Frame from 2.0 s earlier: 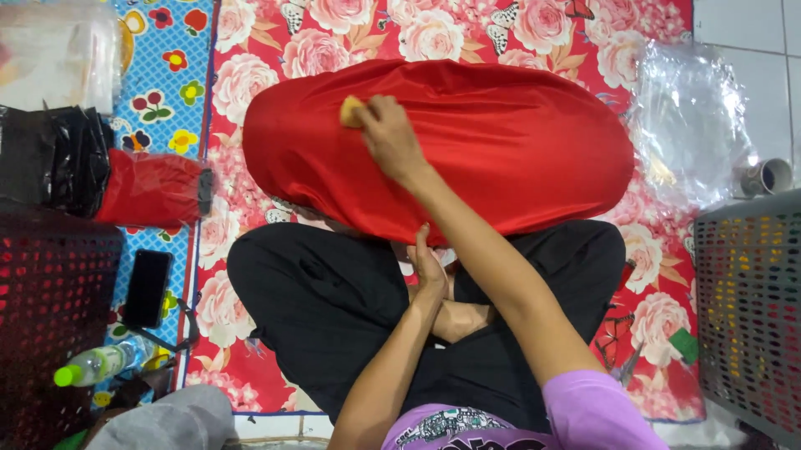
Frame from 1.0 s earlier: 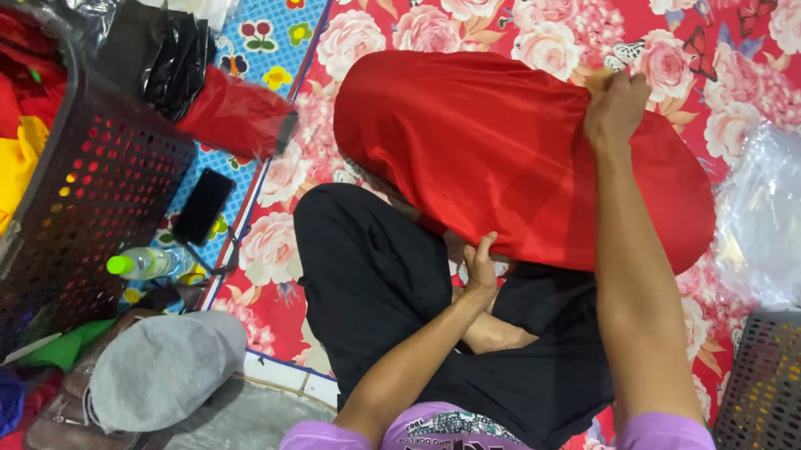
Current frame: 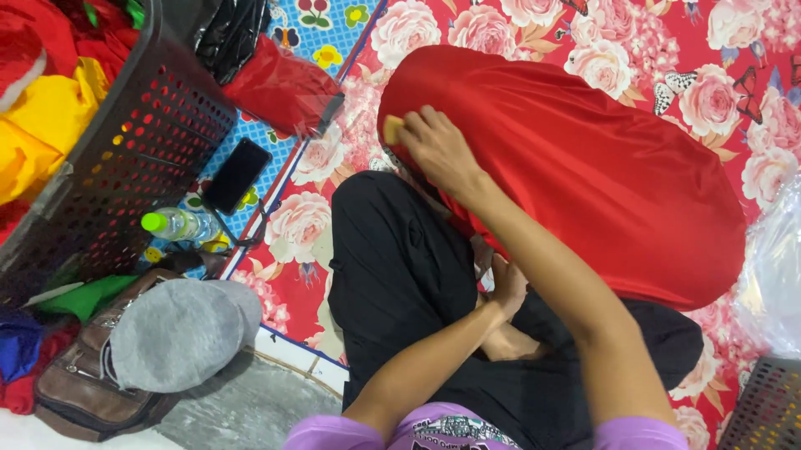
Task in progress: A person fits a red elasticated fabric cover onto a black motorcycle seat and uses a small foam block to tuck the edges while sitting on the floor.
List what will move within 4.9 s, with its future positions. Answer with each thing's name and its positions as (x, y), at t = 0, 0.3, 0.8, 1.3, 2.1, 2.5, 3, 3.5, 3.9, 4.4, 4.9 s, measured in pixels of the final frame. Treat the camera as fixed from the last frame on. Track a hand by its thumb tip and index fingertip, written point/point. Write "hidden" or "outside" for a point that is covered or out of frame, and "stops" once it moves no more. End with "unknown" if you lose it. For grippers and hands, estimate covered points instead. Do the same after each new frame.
red fabric seat cover: (563, 175) (560, 168) (556, 175) (556, 177) (543, 171) (547, 172) (557, 186) (549, 189) (562, 207) (565, 205) (575, 198)
small yellow foam block: (393, 130) (413, 175) (410, 67) (449, 52) (514, 28) (570, 85) (434, 179) (546, 293) (545, 296) (670, 308) (686, 209)
left hand: (523, 255)/(515, 241) (518, 252)/(511, 239) (522, 247)/(520, 241) (516, 245)/(514, 239) (515, 248)/(512, 242) (508, 244)/(509, 248) (472, 260)/(488, 258) (471, 256)/(479, 259) (475, 259)/(477, 262) (516, 271)/(494, 267) (500, 261)/(497, 259)
right hand: (410, 138)/(406, 138) (417, 185)/(413, 184) (417, 69)/(415, 68) (393, 93)/(393, 91) (524, 41)/(521, 32) (581, 85)/(575, 82) (439, 183)/(443, 182) (546, 298)/(547, 299) (546, 293)/(551, 297) (672, 308)/(671, 313) (669, 229)/(684, 225)

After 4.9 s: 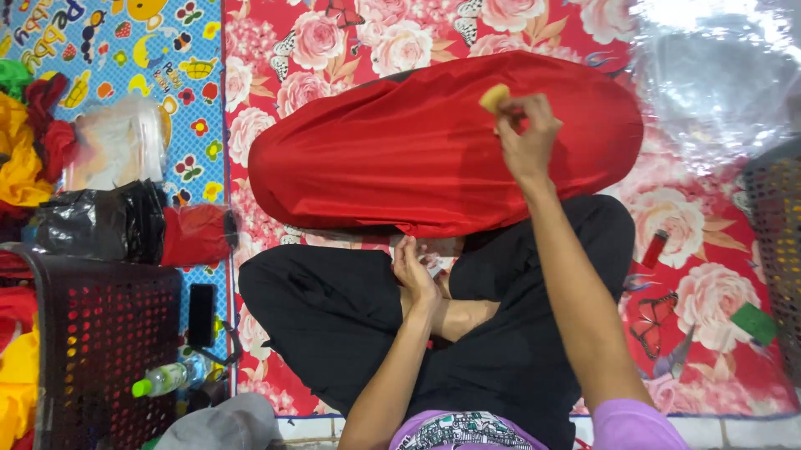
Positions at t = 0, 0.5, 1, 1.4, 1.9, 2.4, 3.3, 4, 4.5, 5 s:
red fabric seat cover: (447, 144) (491, 136) (485, 155) (482, 164) (480, 159) (467, 178) (457, 159) (478, 188) (444, 173) (439, 182)
small yellow foam block: (496, 99) (514, 102) (514, 110) (514, 110) (505, 109) (497, 109) (323, 93) (324, 66) (498, 59) (560, 75)
left hand: (413, 238)/(414, 237) (408, 86)/(408, 79) (430, 93)/(426, 95) (427, 107)/(422, 112) (439, 80)/(420, 98) (422, 76)/(412, 81) (421, 75)/(425, 79) (420, 92)/(418, 90) (417, 70)/(412, 79) (417, 72)/(410, 85)
right hand: (503, 121)/(502, 112) (511, 121)/(525, 105) (512, 128)/(525, 115) (511, 126)/(522, 115) (505, 127)/(515, 115) (500, 125)/(507, 114) (336, 85)/(338, 91) (337, 71)/(339, 67) (509, 65)/(510, 66) (568, 76)/(578, 78)

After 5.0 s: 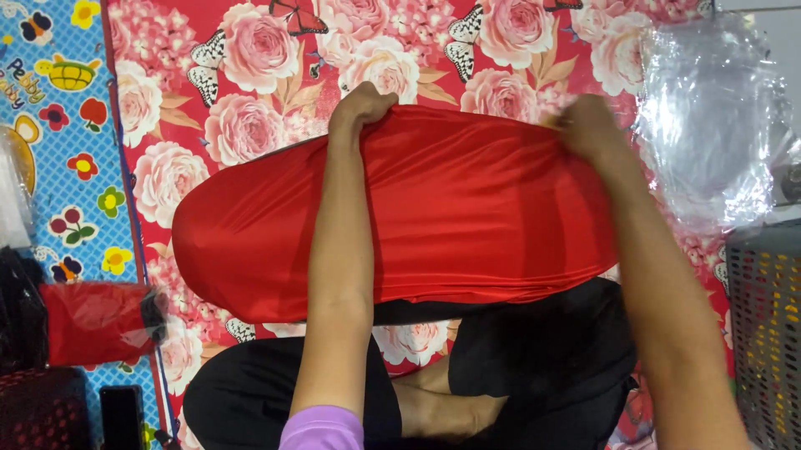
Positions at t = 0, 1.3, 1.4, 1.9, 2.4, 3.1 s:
red fabric seat cover: (407, 210) (397, 136) stops
left hand: (390, 100)/(379, 112) (408, 130)/(407, 114) (395, 196)/(395, 189) (359, 311)/(356, 305) (349, 309)/(348, 303) (331, 310)/(330, 300)
right hand: (562, 125)/(570, 126) (623, 213)/(618, 218) (632, 213)/(625, 225) (614, 198)/(593, 196) (593, 208)/(573, 208) (601, 199)/(600, 197)

